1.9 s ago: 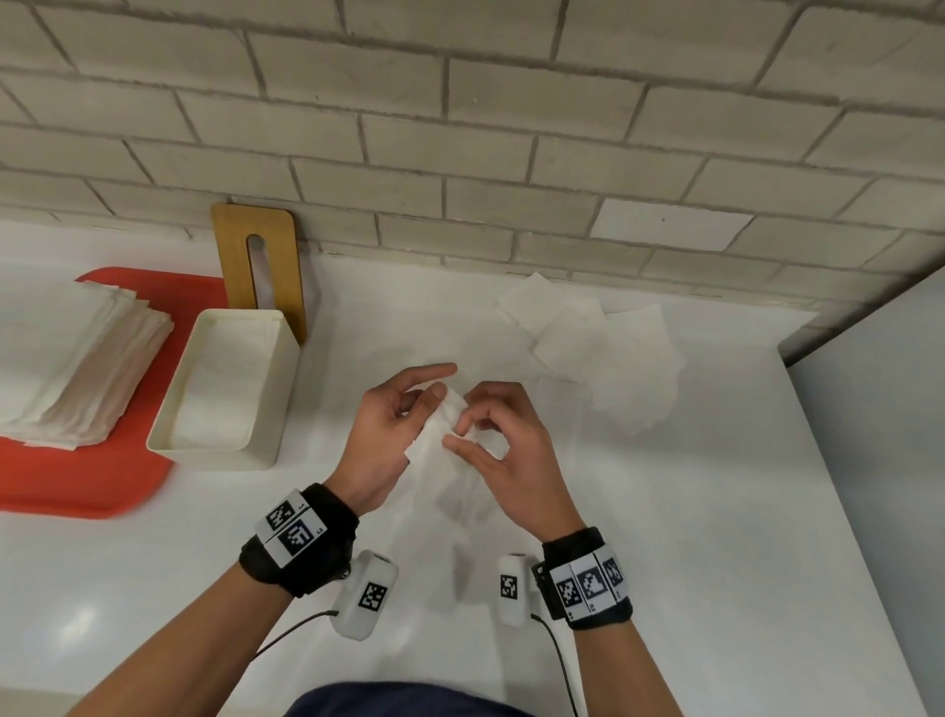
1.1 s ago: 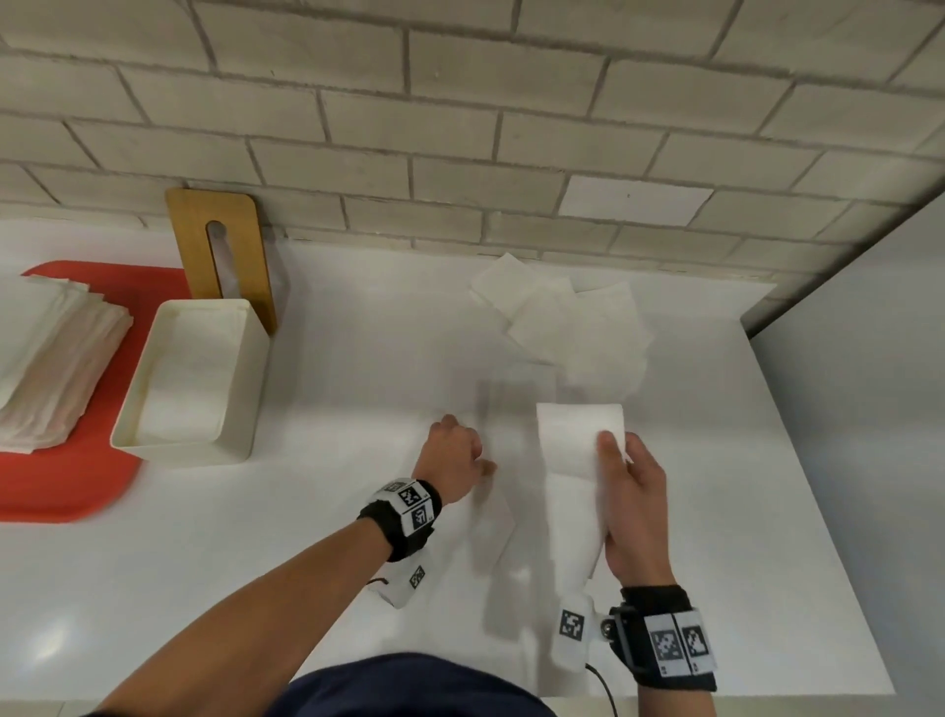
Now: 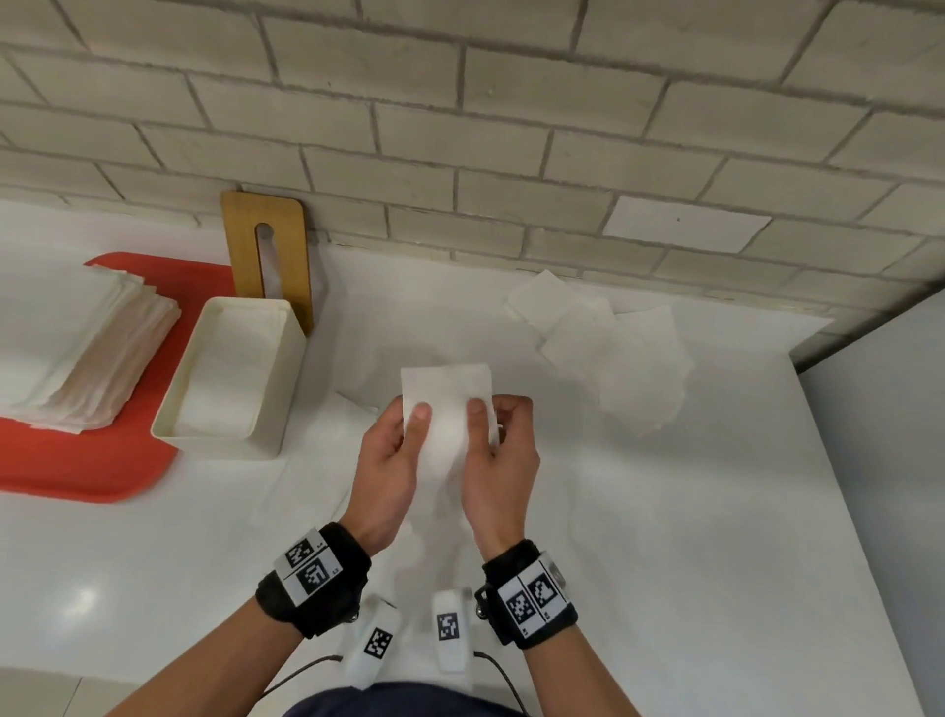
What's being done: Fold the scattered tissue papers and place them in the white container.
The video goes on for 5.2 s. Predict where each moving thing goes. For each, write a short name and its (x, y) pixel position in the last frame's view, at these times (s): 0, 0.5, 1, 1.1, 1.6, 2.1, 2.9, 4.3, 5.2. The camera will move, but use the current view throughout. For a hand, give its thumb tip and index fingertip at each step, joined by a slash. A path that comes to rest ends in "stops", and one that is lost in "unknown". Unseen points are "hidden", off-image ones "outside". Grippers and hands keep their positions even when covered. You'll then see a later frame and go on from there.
long folded white tissue: (446, 421) (461, 473) (357, 438) (331, 432) (159, 348) (210, 358) (222, 371) stops
thin white tissue sheet: (322, 458) (357, 455) hidden hidden hidden hidden hidden hidden hidden
bunch of loose white tissues: (613, 352) (613, 352) (613, 352) (613, 352) (613, 352) (613, 352) (581, 329) (529, 491) (472, 502)
left hand: (419, 407)/(439, 403) (349, 434)/(323, 427) (320, 387)/(360, 385) (286, 381)/(327, 377) (144, 296)/(152, 286) (207, 323)/(227, 288) (342, 411)/(350, 408) (466, 479)/(459, 458) (483, 361)/(500, 385)
right hand: (482, 401)/(486, 408) (492, 413)/(498, 411) (401, 393)/(403, 395) (381, 387)/(384, 389) (197, 394)/(205, 377) (220, 407)/(242, 389) (581, 353)/(614, 331) (605, 445)/(598, 440) (525, 392)/(568, 354)

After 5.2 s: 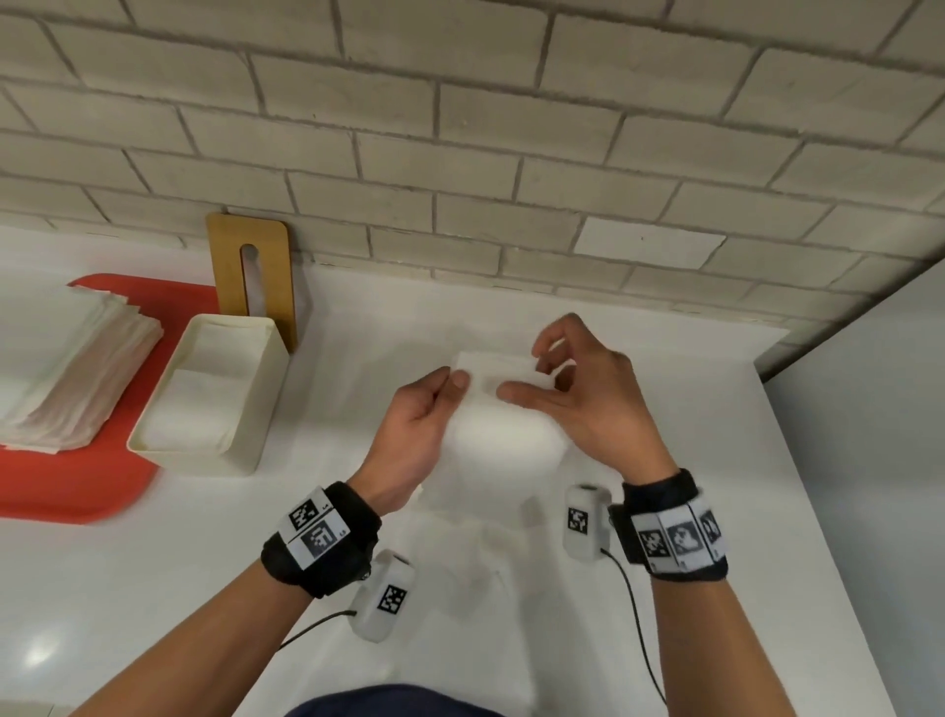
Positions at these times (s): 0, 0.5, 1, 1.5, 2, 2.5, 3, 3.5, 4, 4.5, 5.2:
folded white tissue: (502, 414) (501, 439) (391, 393) (92, 358) (152, 385) (83, 357) (83, 357) hidden hidden hidden hidden
folded white tissue: hidden hidden hidden hidden hidden (360, 467) (242, 413) (218, 378) (144, 394) hidden hidden
folded white tissue: hidden hidden hidden hidden hidden hidden (417, 447) (389, 466) (203, 347) (162, 364) (220, 377)
left hand: (458, 369)/(476, 392) (456, 374)/(484, 373) (389, 356)/(392, 342) (147, 301)/(127, 273) (223, 435)/(238, 357) (282, 466)/(288, 385) (225, 381)/(233, 366) (203, 360)/(196, 321) (132, 325)/(155, 324) (125, 316)/(128, 320) (204, 370)/(209, 347)
right hand: (498, 397)/(538, 361) (533, 391)/(554, 421) (455, 380)/(477, 367) (212, 405)/(202, 391) (248, 415)/(250, 402) (345, 462)/(359, 463) (411, 443)/(449, 441) (344, 501)/(380, 460) (188, 325)/(206, 316) (169, 317)/(170, 335) (211, 389)/(222, 368)

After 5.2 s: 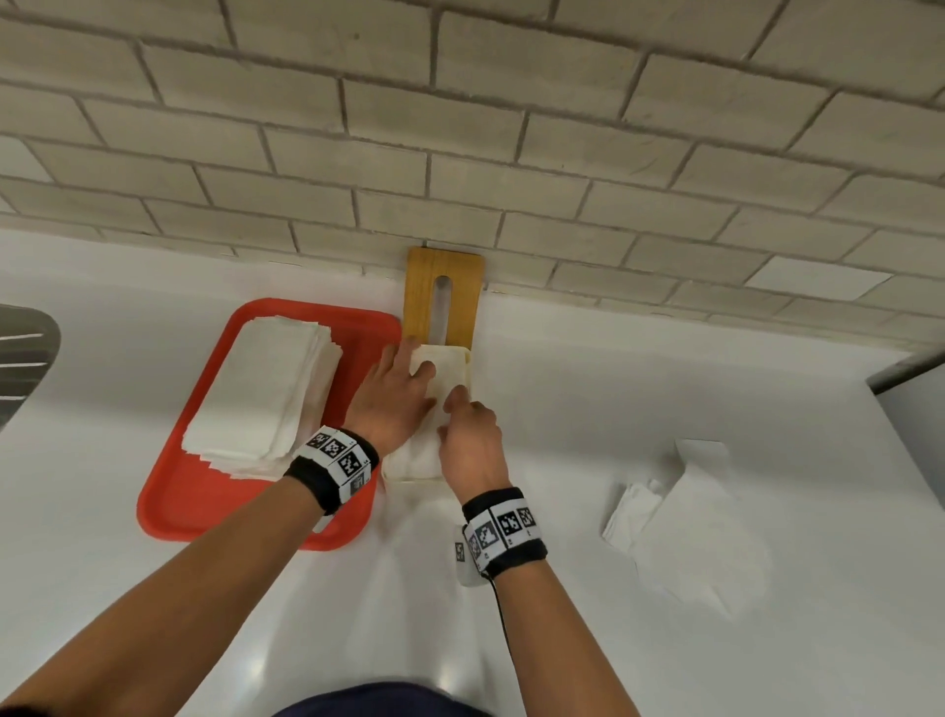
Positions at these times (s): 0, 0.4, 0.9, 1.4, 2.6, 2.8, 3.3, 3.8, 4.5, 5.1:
bunch of loose white tissues: (694, 532) (694, 532) (693, 547) (674, 530) (571, 430) stops
white tissue sheets: hidden hidden hidden hidden (607, 455) (614, 456) (605, 467) (655, 469) (610, 468) (578, 491)
left hand: (430, 401)/(425, 378) (506, 437)/(504, 417) (645, 516)/(647, 496) (628, 462)/(637, 448) (620, 434)/(622, 427) (627, 432)/(628, 427) (641, 389)/(635, 424) (662, 422)/(645, 417) (588, 415)/(605, 420) (587, 392)/(559, 423)
right hand: (450, 421)/(451, 400) (634, 492)/(646, 475) (711, 555)/(715, 539) (656, 489)/(664, 464) (690, 473)/(725, 463) (638, 481)/(660, 455) (690, 468)/(705, 450) (683, 442)/(700, 435) (665, 528)/(686, 522) (588, 418)/(589, 416)

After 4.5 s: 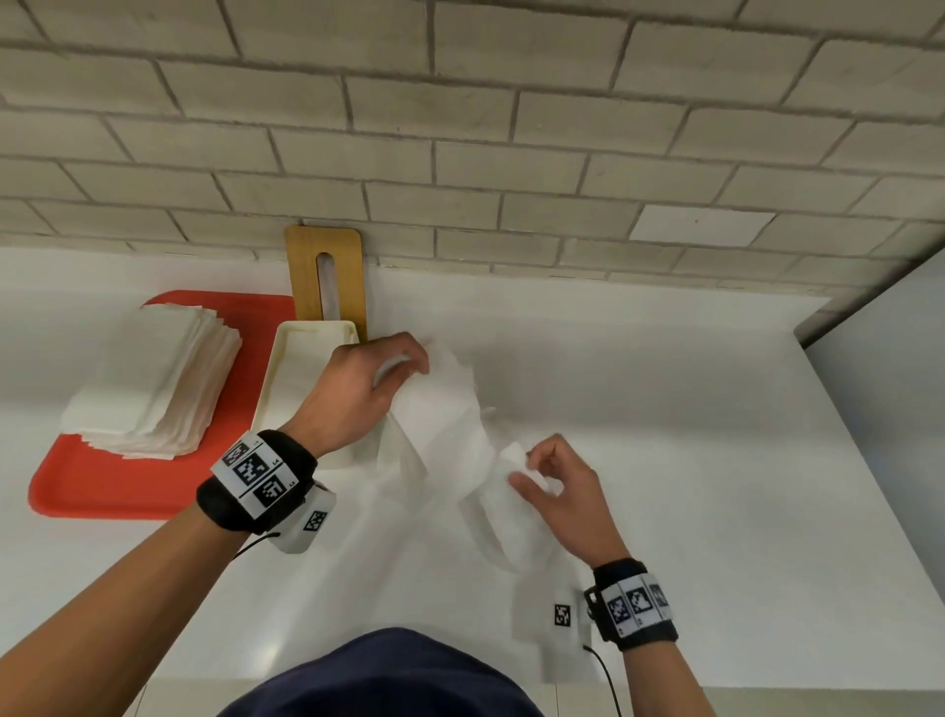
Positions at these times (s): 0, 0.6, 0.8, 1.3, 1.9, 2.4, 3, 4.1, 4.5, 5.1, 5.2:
white tissue sheets: (439, 418) (366, 434) (329, 403) (287, 368) (318, 390) (238, 349) hidden hidden hidden hidden hidden
white tissue sheet: hidden hidden hidden hidden (392, 421) (302, 357) (263, 375) (265, 361) (278, 369) (260, 366) (254, 365)
left hand: (410, 367)/(424, 370) (344, 333)/(349, 371) (331, 349)/(325, 350) (301, 304)/(300, 296) (295, 452)/(334, 360) (320, 319)/(306, 287) (278, 352)/(297, 340) (267, 329)/(267, 312) (273, 327)/(274, 312) (245, 310)/(294, 316) (238, 292)/(294, 309)
right hand: (513, 477)/(532, 469) (377, 364)/(384, 363) (351, 352)/(374, 331) (323, 410)/(310, 382) (406, 423)/(441, 403) (344, 372)/(352, 331) (394, 431)/(415, 434) (432, 350)/(444, 355) (376, 347)/(388, 355) (332, 335)/(338, 338) (321, 333)/(331, 333)

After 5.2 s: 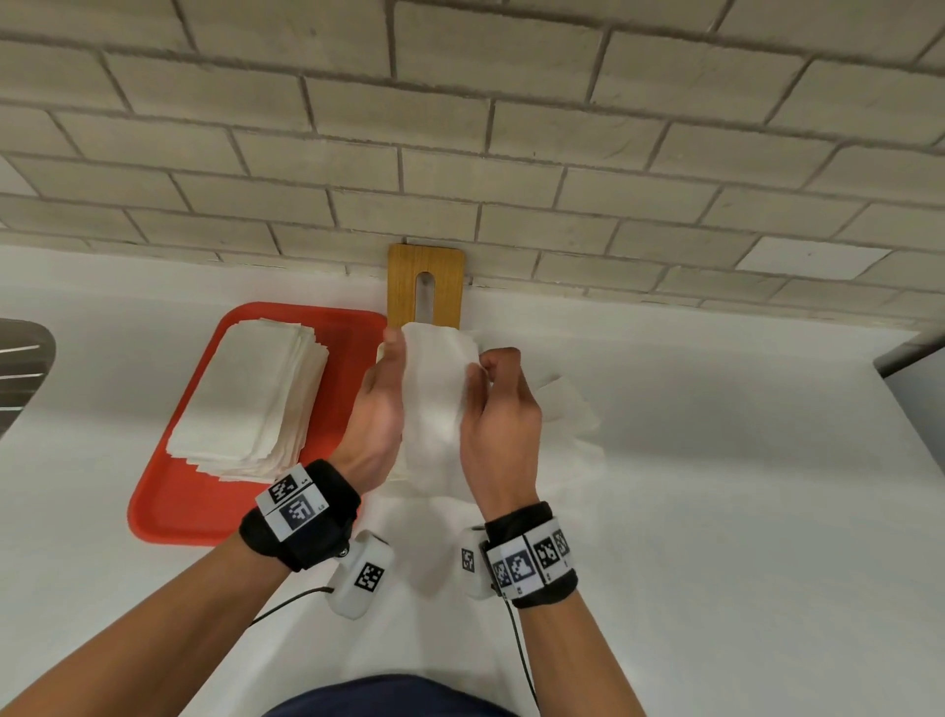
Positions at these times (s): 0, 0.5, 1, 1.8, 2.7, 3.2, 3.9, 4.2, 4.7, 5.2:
white tissue sheet: (434, 407) (412, 376) (416, 407) (414, 369) hidden hidden hidden hidden hidden hidden
white tissue sheet: hidden hidden hidden (521, 422) (325, 387) (421, 408) (415, 412) (415, 412) hidden hidden
folded white tissue sheet: hidden hidden hidden hidden (557, 427) (529, 403) (529, 419) (521, 421) (486, 378) (419, 423)
left hand: (406, 327)/(437, 339) (405, 318)/(385, 304) (435, 457)/(441, 392) (488, 487)/(514, 398) (314, 359)/(318, 346) (407, 420)/(389, 376) (380, 357)/(376, 334) (384, 363)/(388, 337) (475, 366)/(470, 349) (421, 347)/(406, 385)
right hand: (478, 368)/(486, 369) (430, 435)/(422, 422) (494, 426)/(486, 418) (534, 427)/(541, 411) (432, 416)/(423, 410) (528, 408)/(531, 391) (540, 418)/(560, 410) (551, 415)/(554, 417) (529, 370)/(532, 371) (520, 362)/(499, 353)

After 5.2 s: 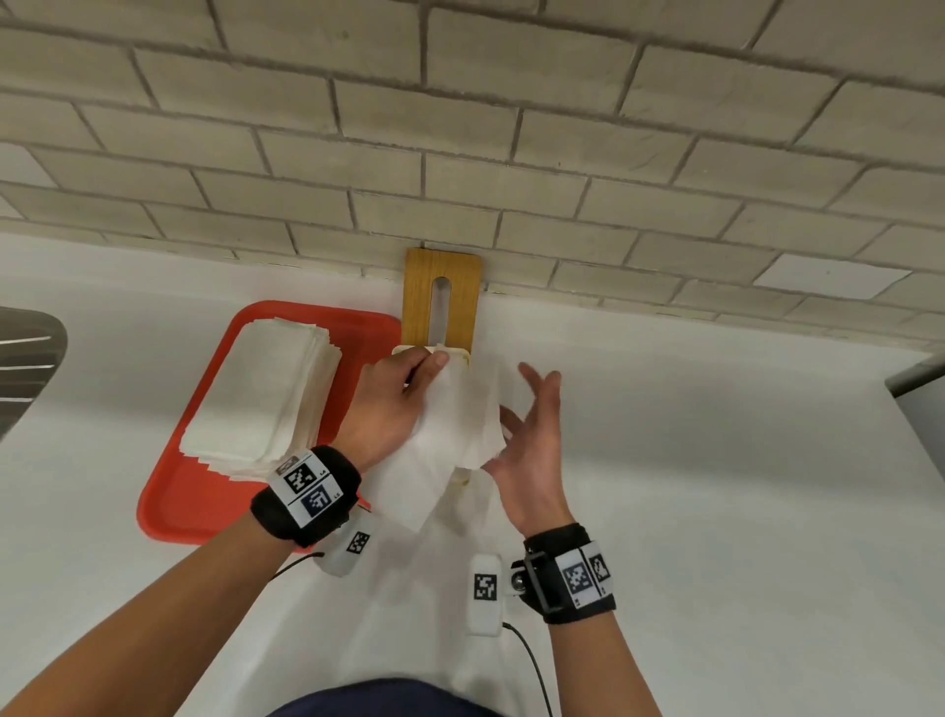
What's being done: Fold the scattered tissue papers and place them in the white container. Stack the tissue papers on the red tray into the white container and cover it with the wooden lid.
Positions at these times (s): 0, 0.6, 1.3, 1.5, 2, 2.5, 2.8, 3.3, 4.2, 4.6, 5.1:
folded white tissue sheet: (439, 432) (320, 435) (394, 370) (415, 412) (428, 417) (431, 416) hidden hidden hidden hidden hidden
small white tissue: hidden hidden hidden hidden hidden (520, 453) (471, 379) (427, 412) stops
left hand: (441, 355)/(425, 392) (347, 353)/(337, 387) (371, 323)/(374, 333) (397, 359)/(388, 352) (424, 432)/(422, 382) (449, 446)/(439, 371) (447, 382)/(423, 332) (409, 407)/(415, 357) (459, 417)/(446, 373) (429, 432)/(454, 378) (411, 449)/(452, 383)
right hand: (541, 374)/(519, 362) (458, 386)/(453, 364) (435, 344)/(461, 332) (440, 423)/(447, 408) (532, 420)/(546, 421) (519, 449)/(530, 434) (479, 380)/(496, 342) (446, 432)/(457, 397) (412, 476)/(396, 476) (422, 501)/(412, 488) (396, 494)/(388, 494)

